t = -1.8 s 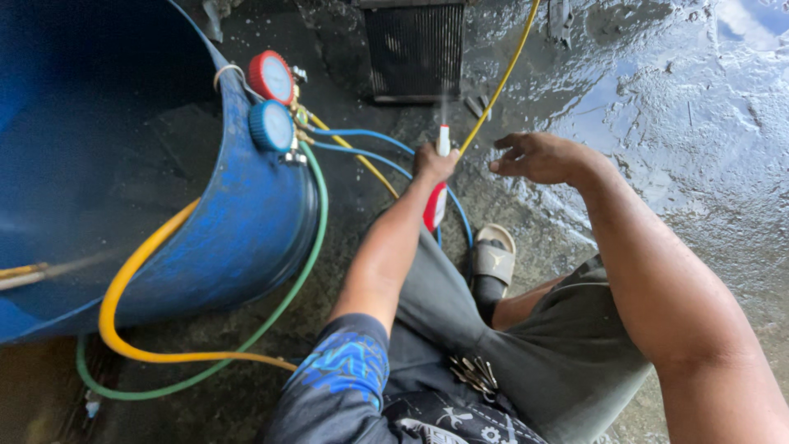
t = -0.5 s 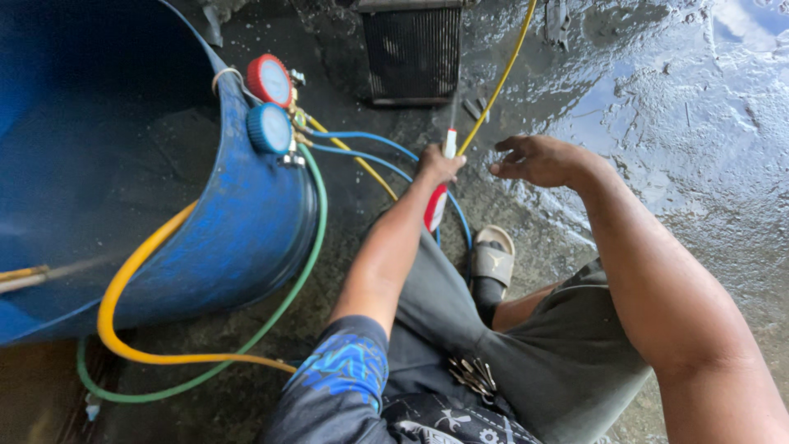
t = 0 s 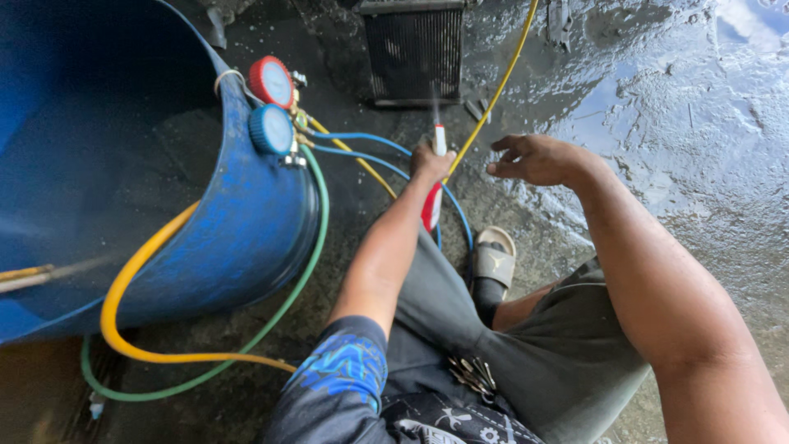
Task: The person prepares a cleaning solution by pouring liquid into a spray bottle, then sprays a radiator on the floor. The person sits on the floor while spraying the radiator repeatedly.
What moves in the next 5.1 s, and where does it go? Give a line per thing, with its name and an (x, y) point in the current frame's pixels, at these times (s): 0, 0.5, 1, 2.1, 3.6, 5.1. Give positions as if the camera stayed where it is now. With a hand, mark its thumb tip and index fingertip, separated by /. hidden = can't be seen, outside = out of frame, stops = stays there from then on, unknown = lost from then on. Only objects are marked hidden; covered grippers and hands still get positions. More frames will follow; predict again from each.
red spray bottle with white trigger head: (435, 187) (432, 185) (460, 175) (503, 183) (486, 172) (496, 177)
left hand: (454, 151)/(440, 152) (449, 151)/(437, 145) (486, 131)/(472, 134) (326, 94)/(320, 84) (339, 123)/(332, 112) (342, 129)/(334, 115)
right hand: (489, 170)/(497, 145) (485, 170)/(493, 145) (481, 182)/(488, 129) (471, 151)/(483, 154) (448, 151)/(459, 146) (460, 158)/(472, 149)

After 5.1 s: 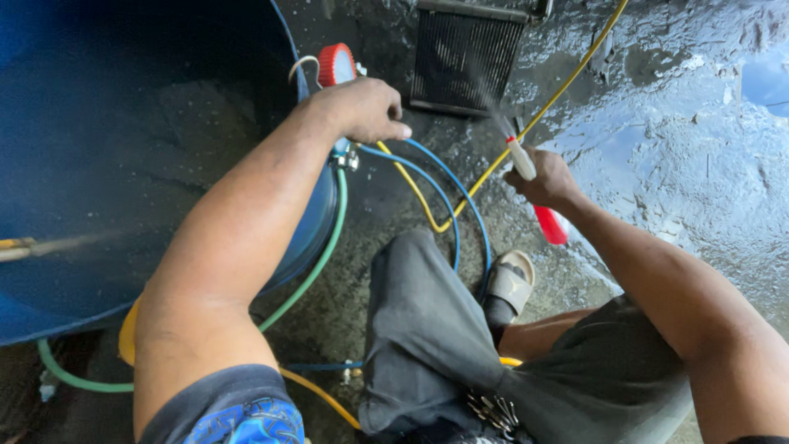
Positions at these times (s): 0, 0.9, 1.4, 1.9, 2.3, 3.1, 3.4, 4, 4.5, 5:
red spray bottle with white trigger head: (541, 205) (542, 208) (542, 208) (533, 205) (527, 203) (523, 204) stops
right hand: (507, 180)/(519, 171) (508, 179)/(522, 176) (505, 179)/(520, 171) (497, 175)/(510, 169) (494, 172)/(510, 161) (487, 178)/(503, 167) (489, 175)/(505, 163) (490, 176)/(503, 171) (487, 175)/(501, 169) (488, 173)/(503, 164)

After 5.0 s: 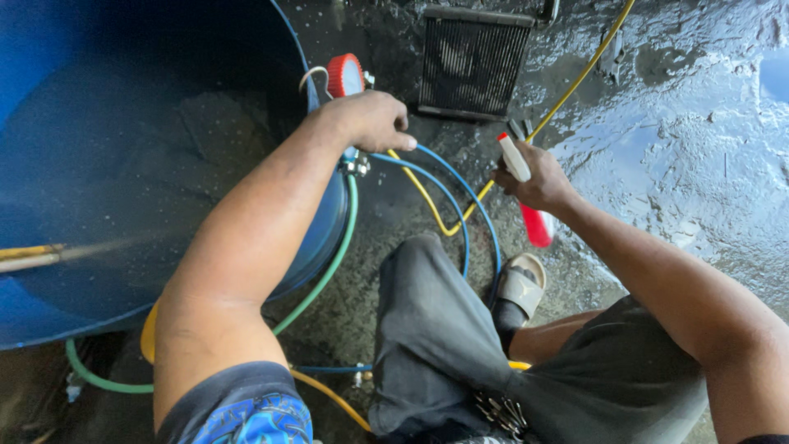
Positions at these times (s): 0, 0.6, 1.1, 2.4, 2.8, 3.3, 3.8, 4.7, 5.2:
red spray bottle with white trigger head: (528, 202) (524, 194) (532, 195) (536, 209) (542, 211) (540, 171) (460, 205) (461, 205) (455, 207)
left hand: (412, 148)/(400, 129) (409, 147)/(398, 130) (410, 148)/(399, 131) (409, 147)/(398, 129) (409, 133)/(402, 117) (556, 187)/(520, 99) (484, 162)/(468, 174) (483, 157)/(469, 164) (472, 157)/(458, 166)
right hand: (494, 176)/(508, 167) (495, 168)/(508, 166) (503, 169)/(515, 165) (500, 188)/(508, 185) (507, 187)/(520, 177) (523, 184)/(531, 135) (548, 186)/(557, 152) (548, 204)/(550, 177) (544, 201)/(547, 179)

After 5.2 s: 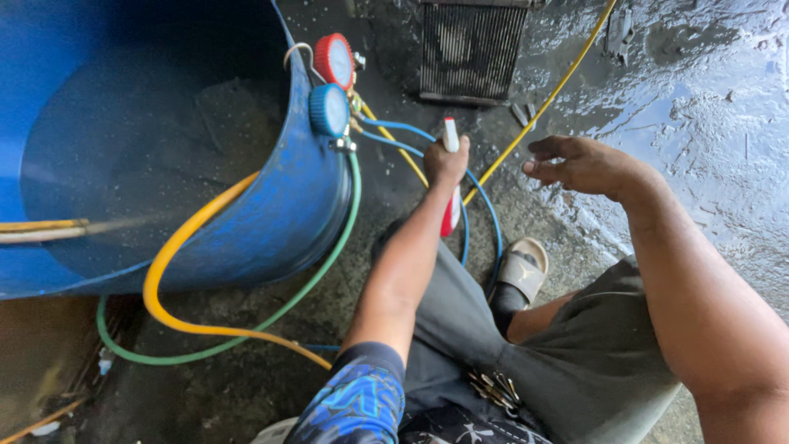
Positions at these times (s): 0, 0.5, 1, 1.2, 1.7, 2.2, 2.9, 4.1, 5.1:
red spray bottle with white trigger head: (452, 187) (454, 185) (454, 188) (455, 189) (457, 191) (459, 192) (470, 196) (467, 190) (464, 187)
left hand: (468, 136)/(456, 147) (469, 137)/(460, 147) (474, 141)/(458, 147) (474, 144)/(461, 153) (480, 148)/(466, 153) (483, 150)/(469, 155) (504, 161)/(487, 163) (493, 149)/(481, 157) (483, 146)/(476, 149)

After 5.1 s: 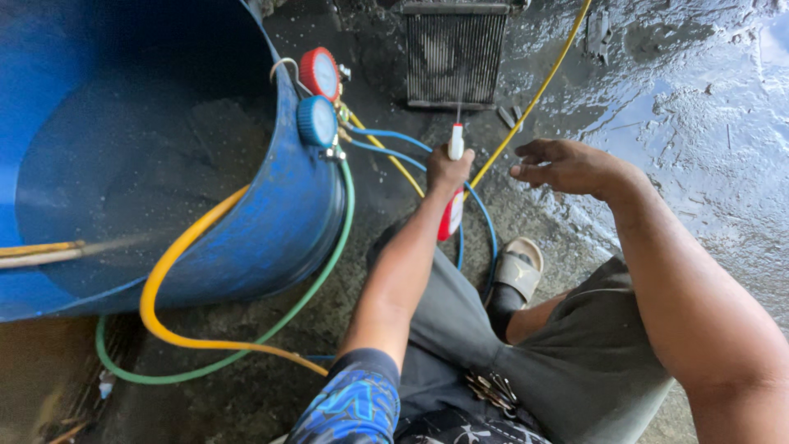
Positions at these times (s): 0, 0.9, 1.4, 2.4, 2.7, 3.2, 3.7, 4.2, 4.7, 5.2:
red spray bottle with white trigger head: (455, 191) (460, 184) (468, 180) (452, 169) (449, 168) (444, 167) (437, 168) (434, 165) (433, 167) (498, 151)
left hand: (472, 151)/(465, 154) (477, 144)/(471, 150) (490, 140)/(479, 144) (469, 126)/(461, 136) (464, 126)/(458, 132) (455, 119)/(451, 135) (447, 119)/(439, 129) (442, 118)/(437, 125) (444, 113)/(439, 123) (536, 113)/(514, 106)
right hand: (514, 174)/(522, 154) (515, 177)/(521, 158) (521, 177)/(527, 159) (498, 168)/(501, 149) (497, 167)/(500, 147) (504, 168)/(510, 149) (502, 169)/(506, 149) (503, 167)/(507, 147) (504, 166)/(509, 147) (498, 181)/(523, 98)

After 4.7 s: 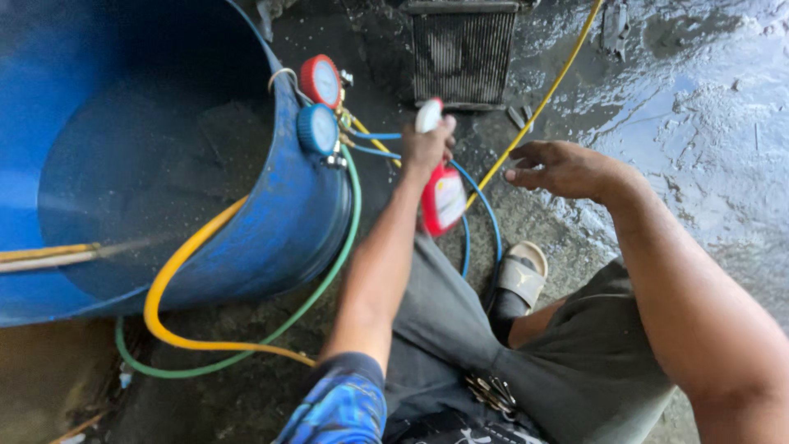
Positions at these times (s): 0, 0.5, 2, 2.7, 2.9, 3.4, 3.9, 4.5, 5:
red spray bottle with white trigger head: (440, 175) (505, 161) (513, 160) (518, 195) (515, 198) (521, 207) (536, 199) (605, 163) (616, 164)
left hand: (451, 121)/(447, 131) (544, 122)/(522, 114) (338, 61)/(333, 51) (345, 70)/(340, 62) (346, 68)/(339, 60) (344, 70)/(338, 62) stops
right hand: (508, 178)/(516, 156) (504, 192)/(530, 107) (479, 135)/(493, 127) (482, 168)/(490, 155) (482, 175)/(490, 159) (487, 181)/(494, 169) (505, 165)/(516, 158) (578, 117)/(577, 108) (596, 125)/(599, 123)

